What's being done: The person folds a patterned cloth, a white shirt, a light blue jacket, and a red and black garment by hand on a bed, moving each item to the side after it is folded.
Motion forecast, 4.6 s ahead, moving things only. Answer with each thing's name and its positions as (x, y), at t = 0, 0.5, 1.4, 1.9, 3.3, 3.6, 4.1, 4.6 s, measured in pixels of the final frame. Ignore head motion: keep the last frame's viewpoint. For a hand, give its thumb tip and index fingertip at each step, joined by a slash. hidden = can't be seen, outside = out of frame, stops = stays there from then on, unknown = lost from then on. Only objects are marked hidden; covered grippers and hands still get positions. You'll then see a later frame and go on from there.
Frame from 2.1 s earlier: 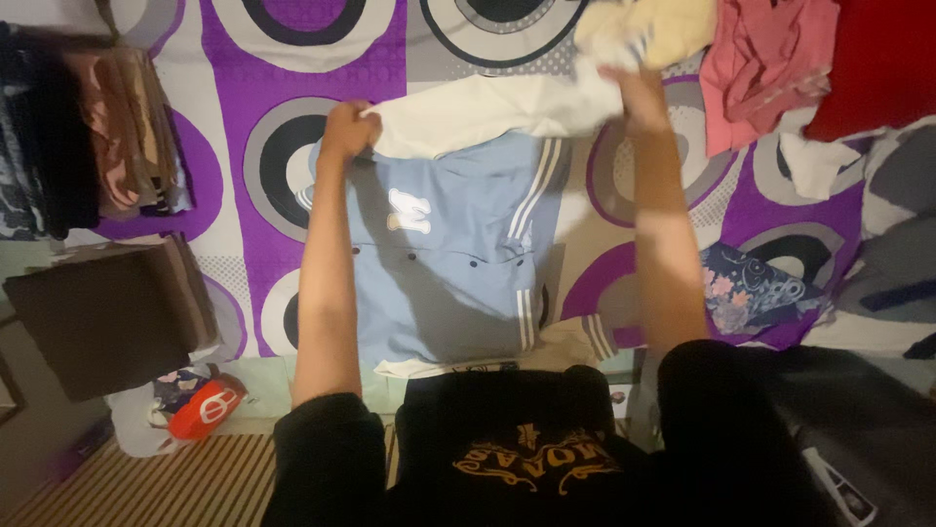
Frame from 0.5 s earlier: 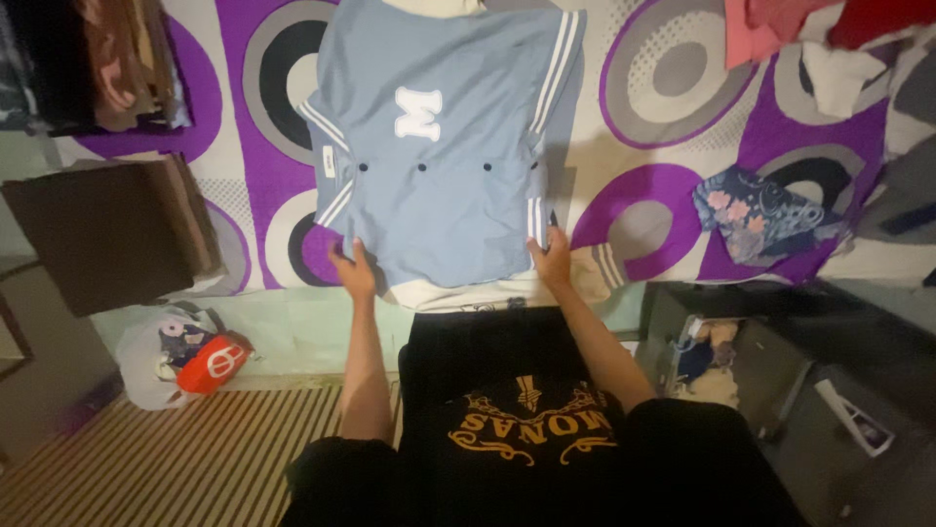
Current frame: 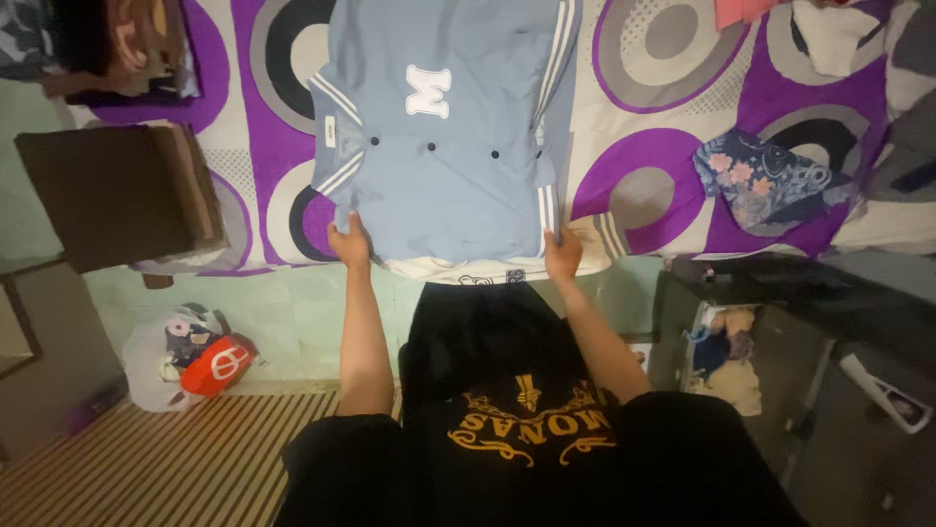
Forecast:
light blue jacket with cream sleeves: (446, 135) (439, 152) (459, 159) (463, 162) (469, 140) (458, 155) (442, 150) (448, 163)
left hand: (352, 211)/(347, 213) (345, 214)/(347, 222) (371, 245)/(365, 246) (366, 176)/(360, 180) (424, 143)/(429, 142) (401, 186)/(405, 181) (348, 192)/(359, 190) (351, 205)/(365, 203)
right hand: (547, 225)/(556, 225) (526, 150)/(523, 153) (540, 258)/(557, 259) (588, 194)/(586, 195) (623, 276)/(622, 235) (678, 206)/(689, 201) unknown

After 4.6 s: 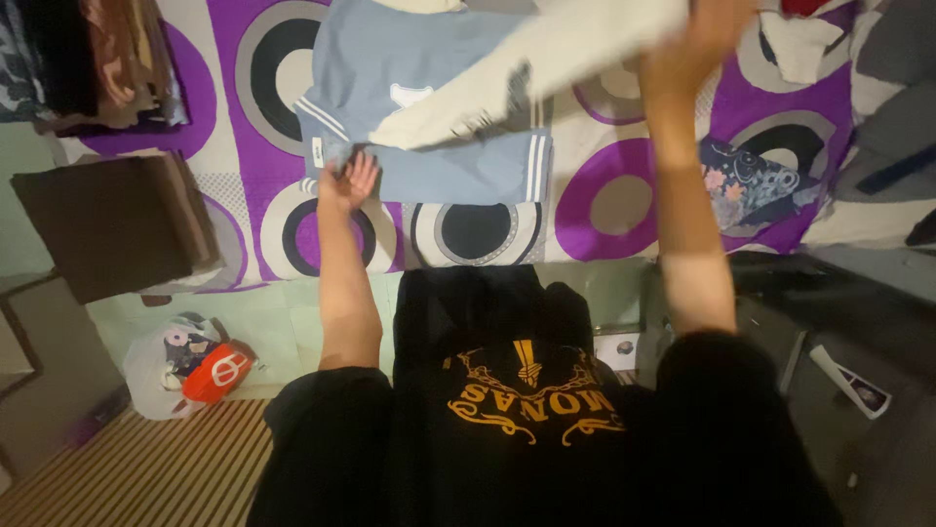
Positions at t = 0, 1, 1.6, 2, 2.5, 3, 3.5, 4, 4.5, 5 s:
light blue jacket with cream sleeves: (434, 110) (431, 102) (436, 91) (437, 82) (424, 119) (431, 124) (430, 112) (432, 127) (440, 128) (425, 123)
left hand: (334, 163)/(349, 162) (373, 175)/(376, 173) (332, 34)/(300, 8) (325, 14)/outside (327, 140)/(327, 127) (343, 138)/(337, 120) (389, 106)/(377, 73) (364, 156)/(380, 149) (380, 99)/(382, 86) (414, 155)/(401, 128)
right hand: (672, 38)/(725, 12) (468, 178)/(439, 137) (537, 32)/outside (534, 35)/(525, 7) (527, 146)/(514, 125) (554, 31)/(552, 26) unknown

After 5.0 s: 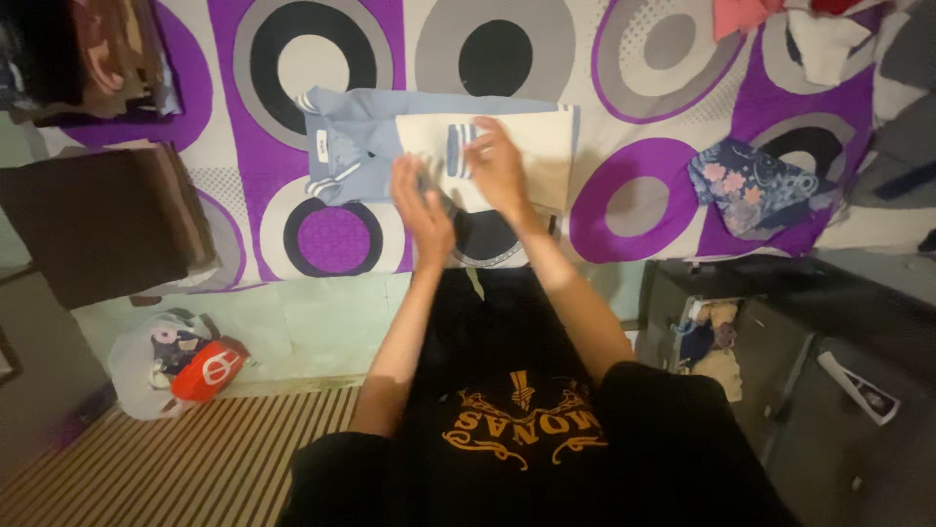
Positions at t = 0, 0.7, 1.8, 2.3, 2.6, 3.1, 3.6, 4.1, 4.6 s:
light blue jacket with cream sleeves: (443, 149) (442, 155) (452, 147) (452, 149) (454, 151) (443, 157) (448, 147) (435, 156) (405, 144)
left hand: (434, 185)/(420, 155) (506, 165)/(479, 136) (479, 154)/(476, 146) (506, 159)/(500, 146) (525, 194)/(509, 160) (519, 178)/(466, 143) (437, 162)/(430, 147) (396, 161)/(382, 154) (337, 140)/(339, 129)
right hand: (474, 150)/(483, 125) (538, 170)/(543, 163) (478, 177)/(522, 136) (493, 165)/(528, 139) (471, 189)/(500, 161) (485, 189)/(503, 167) (446, 206)/(454, 160) (441, 178)/(448, 153) (403, 149)/(398, 124)

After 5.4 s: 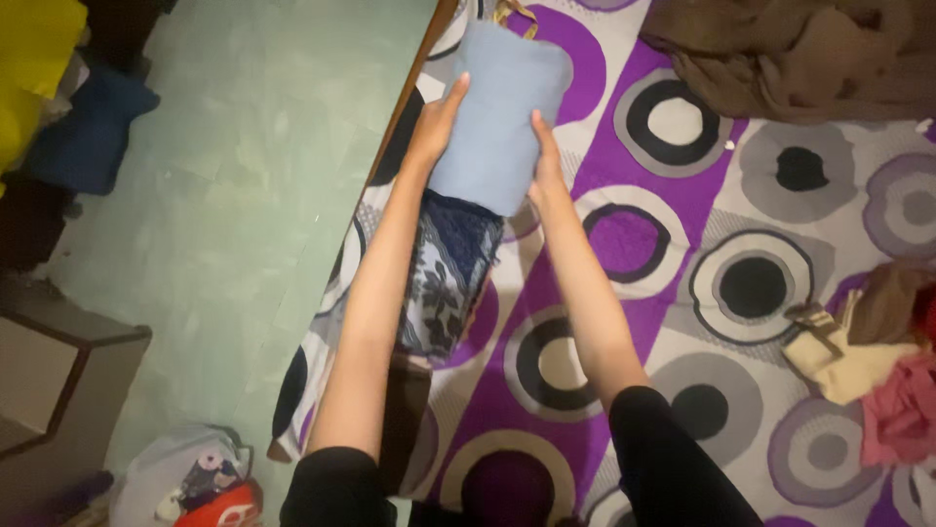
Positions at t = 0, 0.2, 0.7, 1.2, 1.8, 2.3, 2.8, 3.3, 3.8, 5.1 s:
light blue jacket with cream sleeves: (499, 120) (486, 118) (480, 133) (479, 128) (458, 108) (504, 112) (504, 112) (504, 112) (504, 112) hidden
red and black long-sleeved shirt: (926, 315) (926, 315) (926, 315) (926, 315) (926, 315) (926, 315) (926, 315) (926, 315) (926, 315) outside
left hand: (465, 83)/(453, 127) (453, 73)/(452, 98) (469, 103)/(467, 69) (485, 114)/(481, 74) (512, 154)/(508, 103) (674, 444)/(675, 390) outside outside outside (887, 525)/(883, 501)
right hand: (538, 118)/(521, 112) (514, 97)/(498, 98) (478, 114)/(483, 83) (476, 121)/(491, 87) (518, 160)/(534, 131) (703, 437)/(715, 407) outside outside outside outside

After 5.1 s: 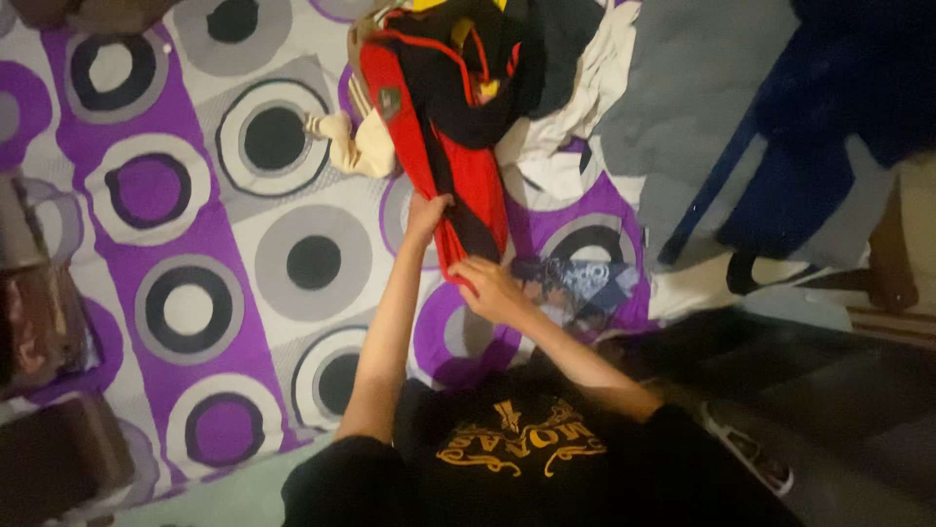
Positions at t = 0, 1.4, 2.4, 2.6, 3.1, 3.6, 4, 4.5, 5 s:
red and black long-sleeved shirt: (453, 146) (470, 374) (368, 187) (316, 239) (392, 338) (402, 360) (419, 372) (426, 369) (408, 356)
left hand: (450, 196)/(444, 181) (418, 398)/(399, 374) outside (13, 448)/(30, 451) (306, 461)/(278, 475) (284, 465)/(281, 475) (308, 509)/(280, 509) (283, 334)/(286, 338) (250, 333)/(243, 333)
right hand: (461, 283)/(454, 274) (523, 435)/(514, 426) (520, 197)/(517, 194) (481, 278)/(482, 285) (471, 381)/(466, 357) (516, 378)/(507, 370) (549, 388)/(549, 385) (513, 279)/(524, 276) (498, 243)/(505, 231)

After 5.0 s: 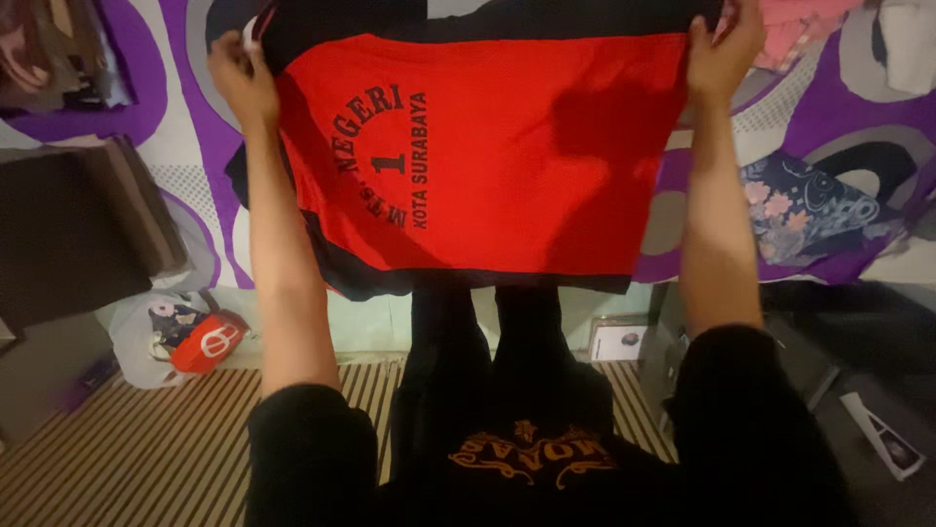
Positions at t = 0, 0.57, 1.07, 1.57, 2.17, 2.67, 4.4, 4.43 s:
red and black long-sleeved shirt: (475, 154) (477, 152) (465, 158) (461, 152) (464, 145) (465, 133) (473, 118) (473, 118)
left hand: (254, 46)/(239, 41) (312, 260)/(274, 257) (305, 275)/(302, 281) (249, 176)/(258, 179) (342, 274)/(330, 278) (235, 69)/(250, 41) (284, 199)/(277, 196) (304, 198)/(298, 190)
right hand: (696, 24)/(725, 4) (607, 268)/(631, 268) (616, 289)/(613, 293) (680, 182)/(666, 175) (556, 249)/(558, 243) (615, 150)/(630, 131) (641, 111)/(646, 113) (628, 82)/(628, 86)

